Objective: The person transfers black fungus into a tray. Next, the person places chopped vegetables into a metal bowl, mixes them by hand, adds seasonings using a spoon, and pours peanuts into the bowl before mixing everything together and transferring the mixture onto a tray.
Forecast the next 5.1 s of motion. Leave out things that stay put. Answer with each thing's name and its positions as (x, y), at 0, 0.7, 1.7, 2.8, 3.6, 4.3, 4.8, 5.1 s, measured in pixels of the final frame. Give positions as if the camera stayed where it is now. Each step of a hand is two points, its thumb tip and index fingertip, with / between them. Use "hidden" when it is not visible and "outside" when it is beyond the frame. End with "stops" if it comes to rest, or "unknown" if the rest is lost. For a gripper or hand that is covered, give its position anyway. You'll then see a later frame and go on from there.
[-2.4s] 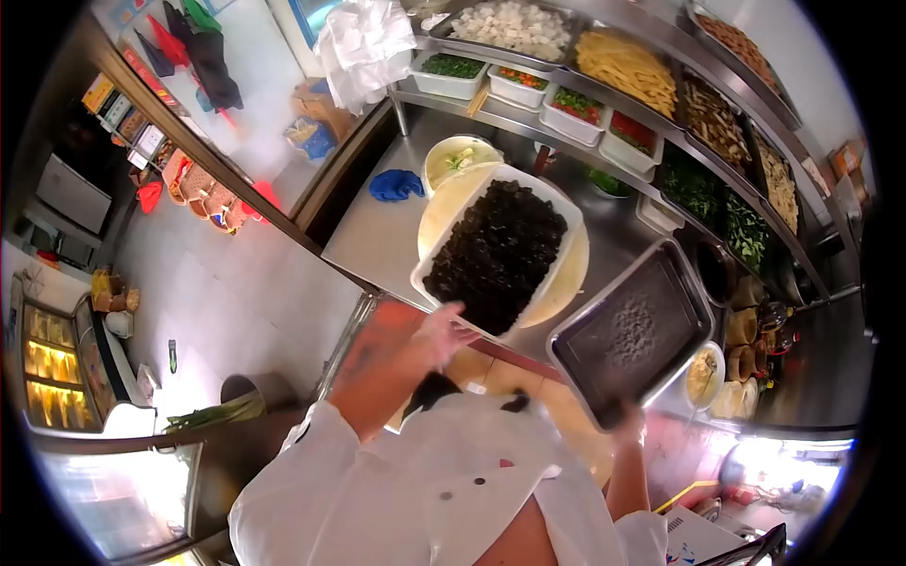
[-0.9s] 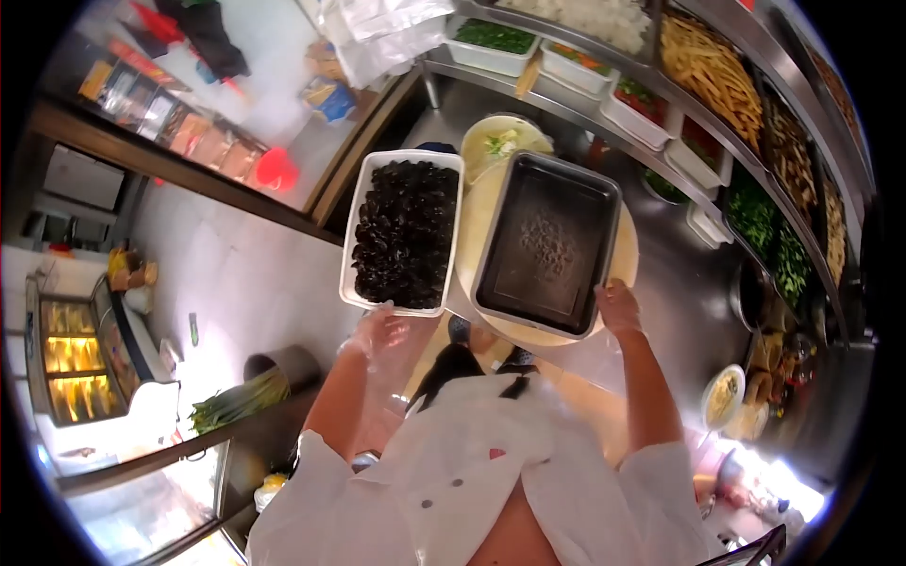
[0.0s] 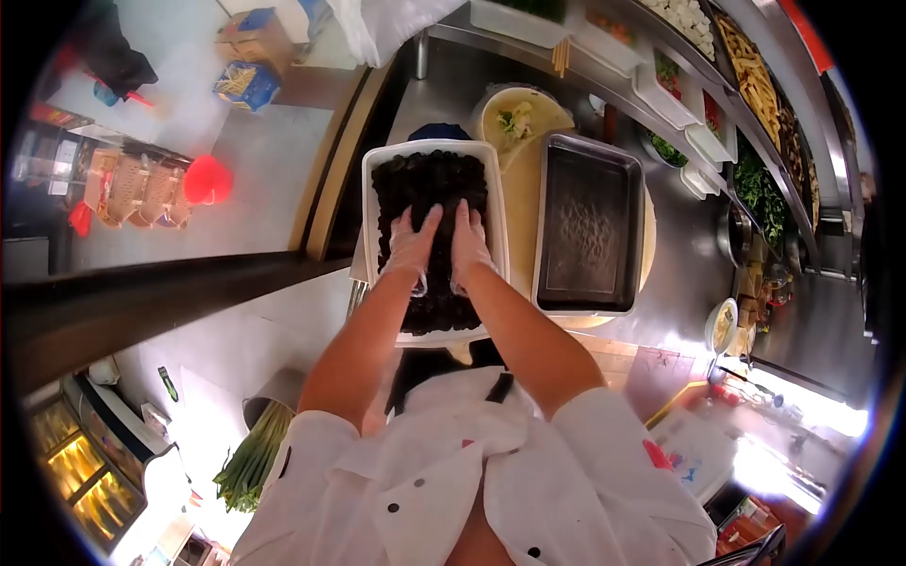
left hand: (438, 210)/(408, 206) (427, 231)/(410, 215) (570, 190)/(533, 179) (447, 251)/(417, 244) (557, 211)/(529, 197) (606, 253)/(614, 222) (598, 176)/(589, 153) (579, 220)/(586, 191)
right hand: (462, 203)/(475, 212) (447, 218)/(446, 211) (650, 203)/(623, 208) (469, 238)/(462, 245) (598, 210)/(570, 207) (664, 243)/(628, 237) (663, 272)/(635, 263) (638, 267)/(619, 252)

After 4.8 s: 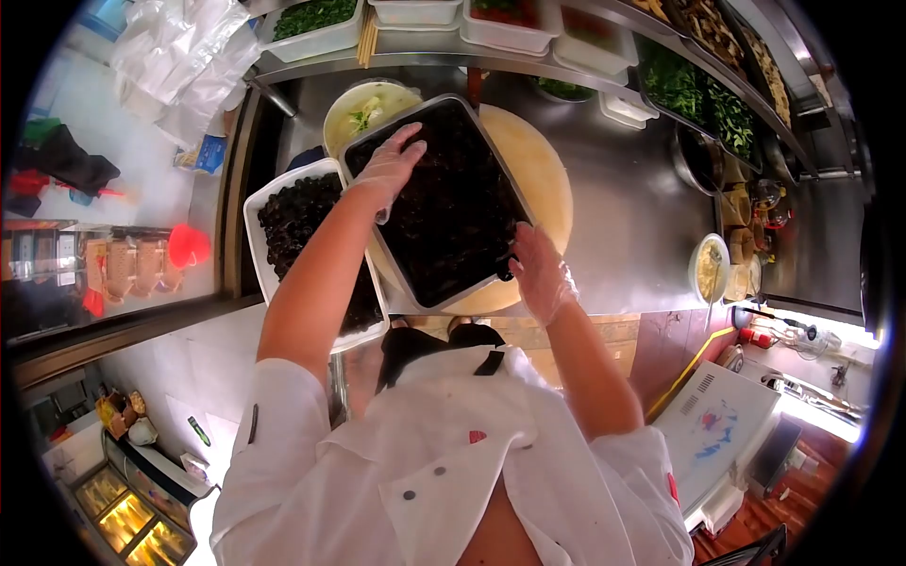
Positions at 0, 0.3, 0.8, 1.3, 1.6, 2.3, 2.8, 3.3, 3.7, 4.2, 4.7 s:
left hand: (423, 148)/(417, 128) (399, 203)/(407, 170) (406, 195)/(415, 182) (371, 208)/(379, 195) (255, 243)/(265, 236) (328, 259)/(318, 236) (297, 274)/(290, 262) (458, 217)/(445, 183) (442, 201)/(448, 179) (372, 197)/(373, 189) (371, 231)/(370, 217)
right hand: (541, 228)/(519, 225) (518, 230)/(505, 218) (529, 199)/(505, 191) (532, 242)/(534, 238) (508, 253)/(510, 246) (481, 279)/(484, 272) (483, 274)/(485, 269) (516, 274)/(517, 266) (483, 245)/(498, 210) (499, 246)/(511, 218) (531, 208)/(531, 220)

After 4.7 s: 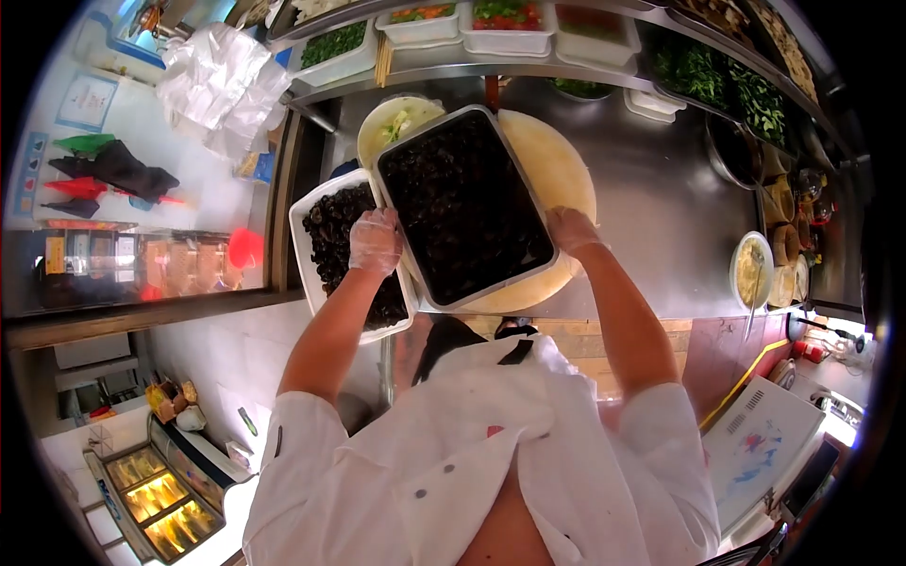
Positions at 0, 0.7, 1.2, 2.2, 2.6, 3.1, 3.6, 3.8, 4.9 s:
rectangular metal tray: (466, 207) (525, 216) (528, 216) (586, 244) (750, 303) hidden hidden hidden hidden
left hand: (394, 232)/(393, 220) (396, 225)/(394, 218) (465, 225)/(460, 207) (462, 284)/(458, 287) (581, 312)/(590, 300) unknown
right hand: (548, 208)/(552, 220) (581, 261)/(587, 274) (581, 260)/(589, 273) (624, 330)/(628, 324) (763, 390)/(758, 376) (822, 390)/(817, 382) (723, 416)/(720, 418) (662, 420)/(665, 414) (705, 402)/(703, 402)

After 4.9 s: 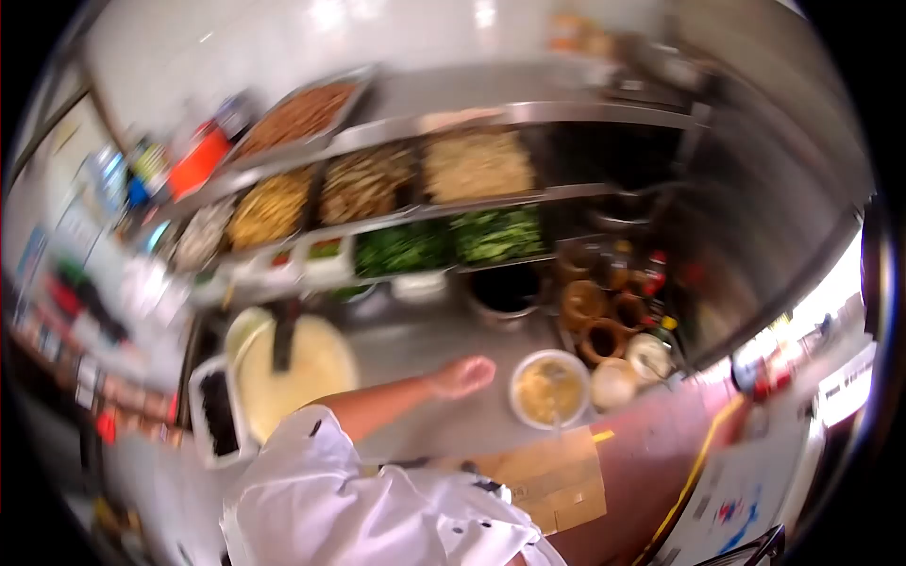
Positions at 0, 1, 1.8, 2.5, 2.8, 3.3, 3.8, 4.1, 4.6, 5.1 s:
large white plastic tub of black fungus: (218, 412) (206, 410) (204, 431) (528, 500) (638, 540) outside hidden hidden hidden hidden
left hand: (490, 379)/(490, 369) (219, 451)/(226, 447) (214, 478)/(222, 474) (451, 555)/(467, 556) outside outside unknown
right hand: (549, 522)/(549, 523) (454, 486)/(456, 491) (445, 530)/(447, 528) (461, 556)/(459, 556) outside unknown

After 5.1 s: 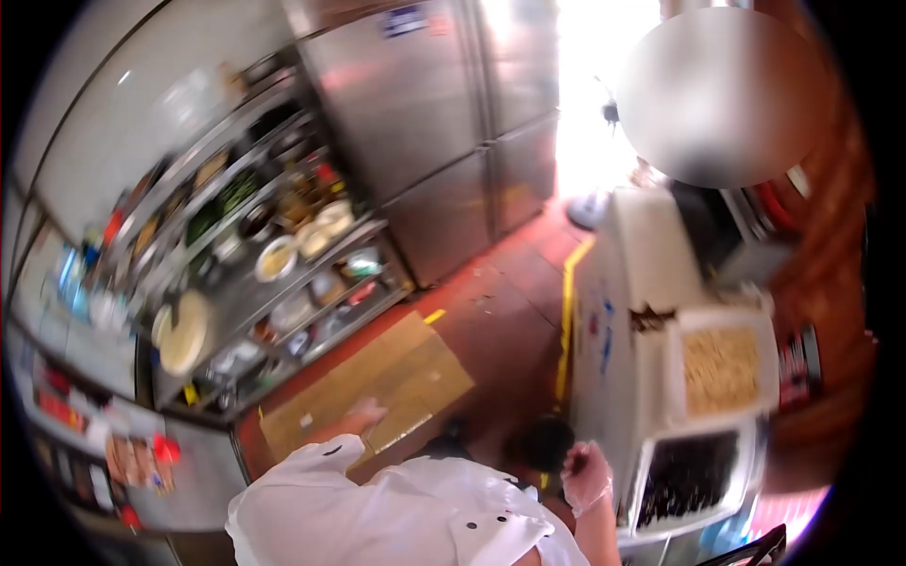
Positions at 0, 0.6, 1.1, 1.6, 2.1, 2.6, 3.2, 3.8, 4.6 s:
round metal mixing bowl: hidden hidden hidden hidden hidden hidden (258, 411) (199, 406) (228, 301)
left hand: (385, 408)/(378, 406) (284, 449)/(290, 451) (268, 402)/(270, 403) (274, 428)/(275, 427) (259, 417)/(262, 422) (263, 397)/(266, 398) (256, 420)/(257, 422) (203, 439)/(206, 440) (202, 332)/(210, 338)
right hand: (592, 443)/(584, 451) (363, 320)/(353, 329) (255, 132)/(246, 142) (207, 333)/(211, 339) (224, 318)/(223, 311) (230, 322)/(225, 314) (227, 320)/(224, 311) (220, 317)/(227, 314) (334, 357)/(340, 359)

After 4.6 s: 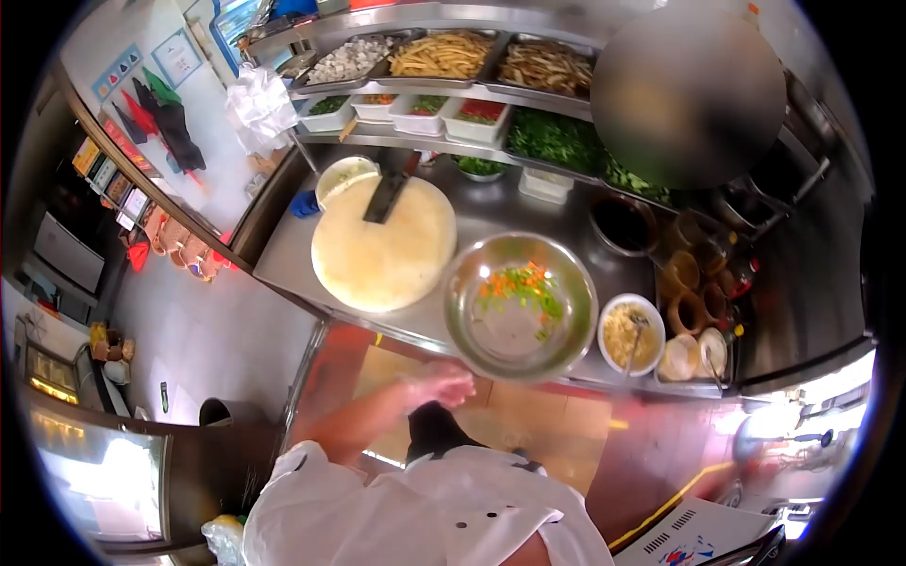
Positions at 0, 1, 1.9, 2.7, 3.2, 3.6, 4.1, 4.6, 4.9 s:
small white container of diced carrots and celery: (375, 103) (374, 113) (325, 180) (493, 277) (473, 250) (459, 245) (481, 271) (409, 249) (354, 200)
left hand: (468, 370)/(469, 377) (373, 93)/(377, 100) (285, 204)/(294, 205) (460, 255)/(443, 261) (443, 240)/(430, 244) (415, 234)/(406, 241) (425, 288)/(432, 284) (370, 295)/(383, 287) (338, 245)/(347, 233)
right hand: (579, 498)/(579, 498) (477, 480)/(484, 480) (516, 488)/(519, 479) (557, 488)/(552, 491) (520, 492)/(524, 491) (533, 478)/(527, 482) (537, 490)/(535, 492) (536, 477)/(535, 478) (533, 473)/(537, 474)

